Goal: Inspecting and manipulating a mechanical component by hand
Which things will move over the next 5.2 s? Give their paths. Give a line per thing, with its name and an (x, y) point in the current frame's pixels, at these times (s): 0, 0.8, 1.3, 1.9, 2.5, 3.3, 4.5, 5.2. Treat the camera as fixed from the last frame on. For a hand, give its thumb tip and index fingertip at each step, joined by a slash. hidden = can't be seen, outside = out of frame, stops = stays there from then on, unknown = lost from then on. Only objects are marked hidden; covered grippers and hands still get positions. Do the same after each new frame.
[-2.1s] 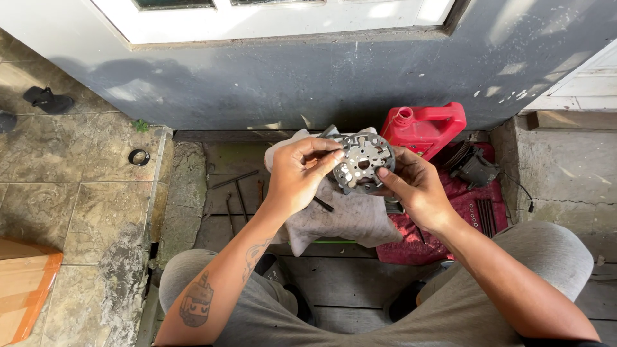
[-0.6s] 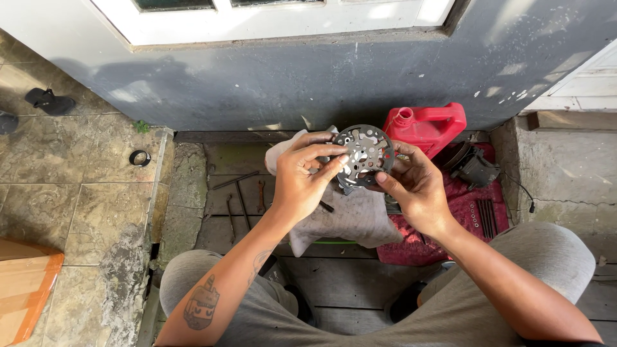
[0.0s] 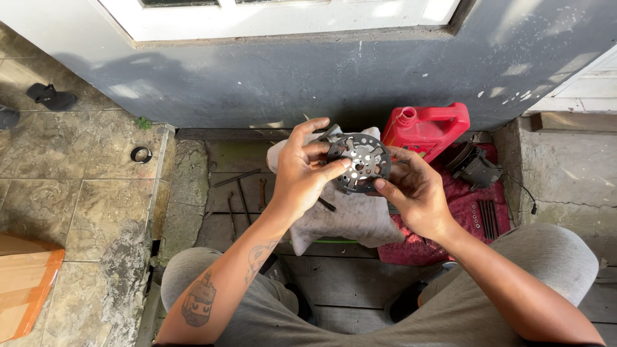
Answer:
left hand: (349, 166)/(328, 122) (354, 167)/(335, 134) (360, 167)/(353, 148) (364, 169)/(359, 154) (364, 174)/(361, 154) (370, 168)/(361, 153) (369, 181)/(360, 154) (369, 179)/(364, 141)

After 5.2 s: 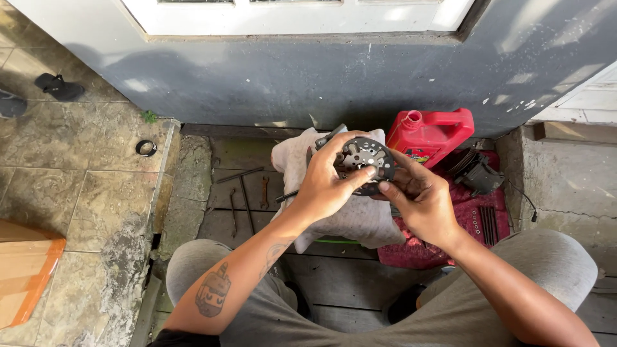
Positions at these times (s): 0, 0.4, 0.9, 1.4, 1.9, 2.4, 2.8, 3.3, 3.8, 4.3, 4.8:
round perforated metal valve plate: (365, 166) (365, 167) (363, 169) (362, 166) (363, 166) (363, 164) (367, 166) (374, 153) (382, 146) (377, 153) (385, 158)
left hand: (375, 175)/(371, 138) (370, 177)/(370, 138) (373, 185)/(370, 139) (380, 184)/(368, 130) (379, 187)/(371, 129) (371, 169)/(367, 129) (358, 151)/(356, 134) (331, 132)/(333, 124) (334, 134)/(338, 127) (349, 159)/(338, 122) (358, 166)/(348, 124)
right hand: (381, 185)/(387, 149) (383, 186)/(388, 151) (384, 189)/(386, 154) (393, 181)/(385, 150) (391, 180)/(383, 148) (388, 185)/(386, 148) (393, 183)/(393, 146) (398, 173)/(400, 139) (400, 162)/(407, 146) (397, 161)/(393, 162) (386, 173)/(400, 143)

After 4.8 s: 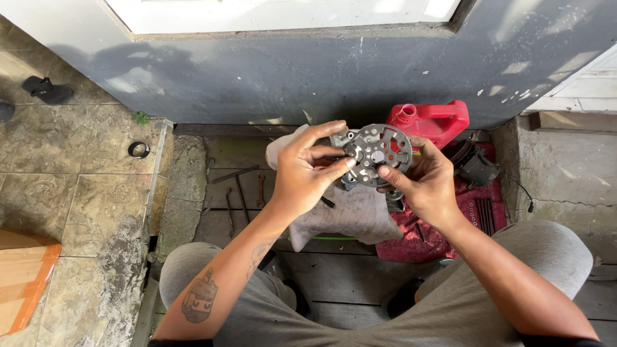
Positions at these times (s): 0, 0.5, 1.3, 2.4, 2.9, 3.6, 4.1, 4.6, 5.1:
round perforated metal valve plate: (380, 155) (385, 149) (374, 156) (378, 154) (367, 161) (360, 144) (367, 142) stops
left hand: (352, 164)/(341, 121) (333, 144)/(336, 122) (350, 155)/(350, 150) (339, 144)/(335, 129) (346, 151)/(345, 139) (334, 146)/(331, 138) (342, 152)/(336, 146) (340, 150)/(334, 144) (336, 146)/(330, 141)
right hand: (381, 170)/(395, 138) (410, 145)/(403, 132) (385, 168)/(391, 137) (391, 160)/(395, 133) (376, 178)/(384, 140) (392, 161)/(388, 135) (394, 158)/(397, 134) (394, 156)/(399, 136) (395, 151)/(400, 140)

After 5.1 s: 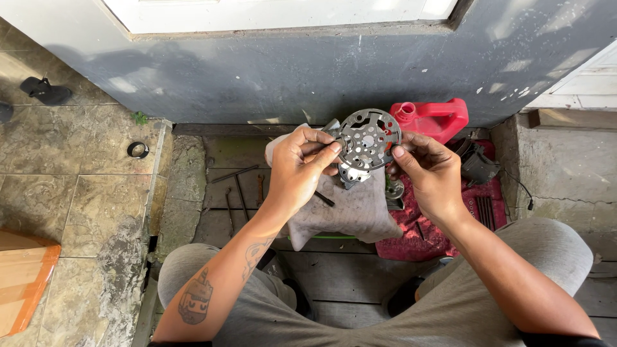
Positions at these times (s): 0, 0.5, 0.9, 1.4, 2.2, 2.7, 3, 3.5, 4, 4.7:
round perforated metal valve plate: (369, 140) (365, 146) (371, 149) (366, 151) (369, 144) (360, 144) (368, 152) (365, 156) (361, 161) (359, 164)
left hand: (337, 145)/(331, 140) (340, 148)/(337, 142) (337, 151)/(335, 145) (330, 144)/(324, 139) (345, 159)/(342, 150) (334, 147)/(328, 129) (342, 153)/(345, 143) (343, 162)/(341, 156) stops
right hand: (396, 150)/(401, 139) (399, 154)/(400, 149) (396, 156)/(417, 135) (384, 162)/(397, 138) (393, 154)/(396, 141) (381, 165)/(387, 134) (391, 154)/(385, 144) (392, 153)/(392, 144) (369, 183)/(380, 140) (355, 189)/(371, 141)

